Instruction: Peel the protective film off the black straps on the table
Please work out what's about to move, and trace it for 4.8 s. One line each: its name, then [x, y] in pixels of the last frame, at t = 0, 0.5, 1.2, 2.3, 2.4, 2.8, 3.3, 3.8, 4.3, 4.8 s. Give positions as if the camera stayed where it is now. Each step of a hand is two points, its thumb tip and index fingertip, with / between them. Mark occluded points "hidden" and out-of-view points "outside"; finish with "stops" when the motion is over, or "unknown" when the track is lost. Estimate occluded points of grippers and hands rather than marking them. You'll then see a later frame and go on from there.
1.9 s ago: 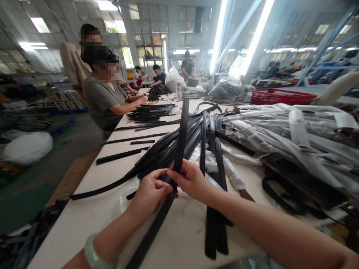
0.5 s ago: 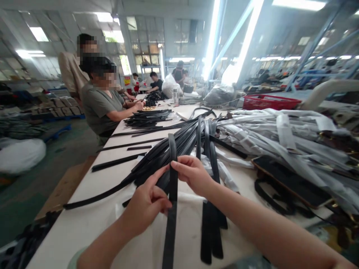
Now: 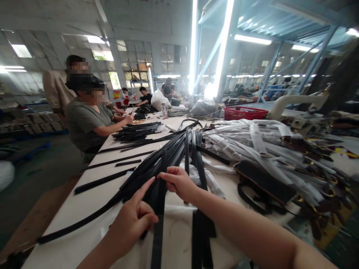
black strap: [160, 205] [155, 228] [151, 254] hidden hidden hidden hidden hidden hidden hidden
clear plastic film sleeve: [157, 243] [150, 266] outside hidden hidden hidden hidden hidden hidden hidden
clear plastic film sleeve: hidden hidden hidden hidden hidden hidden outside [178, 246] [131, 218] [147, 206]
left hand: [156, 213]/[149, 180] [153, 209]/[147, 178] [156, 223]/[164, 222] unknown
right hand: [159, 176]/[161, 181] [157, 182]/[164, 186] [161, 178]/[167, 181] outside outside outside outside [158, 201]/[161, 205] [163, 258]/[174, 258] [152, 197]/[151, 197]

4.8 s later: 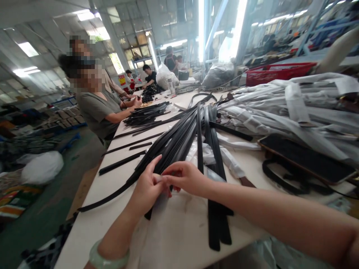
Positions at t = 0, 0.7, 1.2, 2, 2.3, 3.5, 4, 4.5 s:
clear plastic film sleeve: [159, 187] [141, 215] [145, 214] [145, 213] [146, 218] [152, 222] [158, 233] [165, 230]
black strap: hidden [165, 196] [164, 166] [165, 169] [166, 176] [169, 188] stops
left hand: [172, 179]/[161, 156] [145, 168]/[138, 156] [153, 178]/[151, 160] [152, 176]/[149, 157] [157, 179]/[155, 160] [174, 188]/[169, 170] [177, 182]/[168, 166] [176, 184]/[169, 169]
right hand: [162, 178]/[162, 178] [170, 195]/[166, 194] [170, 166]/[170, 168] [172, 166]/[174, 169] [174, 170]/[173, 173] [171, 176]/[176, 177] [177, 146]/[180, 149] [165, 166]/[170, 173]

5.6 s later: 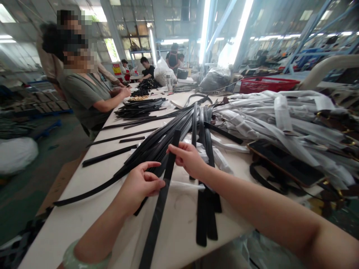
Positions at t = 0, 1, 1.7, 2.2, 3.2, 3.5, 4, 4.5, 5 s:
clear plastic film sleeve: [153, 230] outside hidden hidden hidden hidden hidden hidden hidden
black strap: [164, 194] [148, 242] hidden hidden hidden hidden hidden hidden hidden
clear plastic film sleeve: hidden hidden hidden hidden [179, 194] [155, 185] [156, 166] [149, 179] [157, 188]
left hand: [167, 181]/[160, 165] [164, 198]/[160, 190] unknown
right hand: [168, 149]/[168, 156] [161, 169]/[166, 171] [167, 193]/[165, 189] [169, 182]/[171, 185] unknown

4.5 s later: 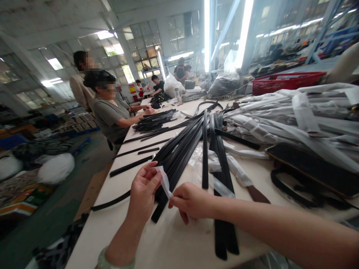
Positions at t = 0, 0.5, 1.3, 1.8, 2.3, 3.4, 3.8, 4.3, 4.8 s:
clear plastic film sleeve: [165, 187] [173, 195] [165, 188] [151, 249] hidden [155, 213] [156, 216] [153, 213] [154, 216]
black strap: hidden hidden hidden hidden [169, 203] [172, 192] [173, 193] [175, 188] [173, 189]
left hand: [162, 172]/[156, 163] [170, 182]/[163, 167] [166, 196]/[160, 182] [110, 213]/[114, 212] unknown
right hand: [173, 202]/[170, 212] [166, 189]/[173, 192] [175, 172]/[169, 173] [173, 170]/[177, 175] [171, 194]/[172, 196] [175, 189]/[182, 193] [177, 192]/[184, 195] [176, 186]/[183, 190] [174, 185]/[180, 191]

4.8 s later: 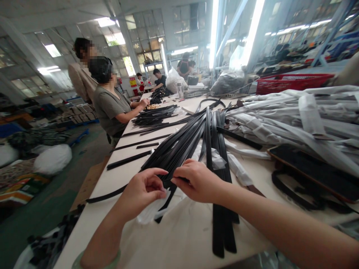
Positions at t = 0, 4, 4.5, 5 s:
clear plastic film sleeve: [151, 211] hidden hidden [185, 200]
black strap: [173, 185] hidden hidden [190, 146]

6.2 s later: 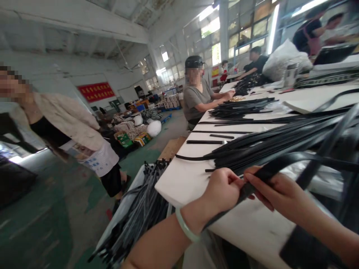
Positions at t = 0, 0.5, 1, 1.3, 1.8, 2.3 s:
clear plastic film sleeve: [219, 215] [220, 220] [222, 224] [223, 216] [221, 215] [217, 219]
black strap: [261, 176] [256, 179] [251, 181] [244, 174] [241, 178] [233, 196]
left hand: [244, 180]/[241, 184] [247, 191]/[243, 187] [244, 183]/[244, 188] [246, 168]/[241, 174] [245, 167]/[240, 173] [245, 183]/[243, 189]

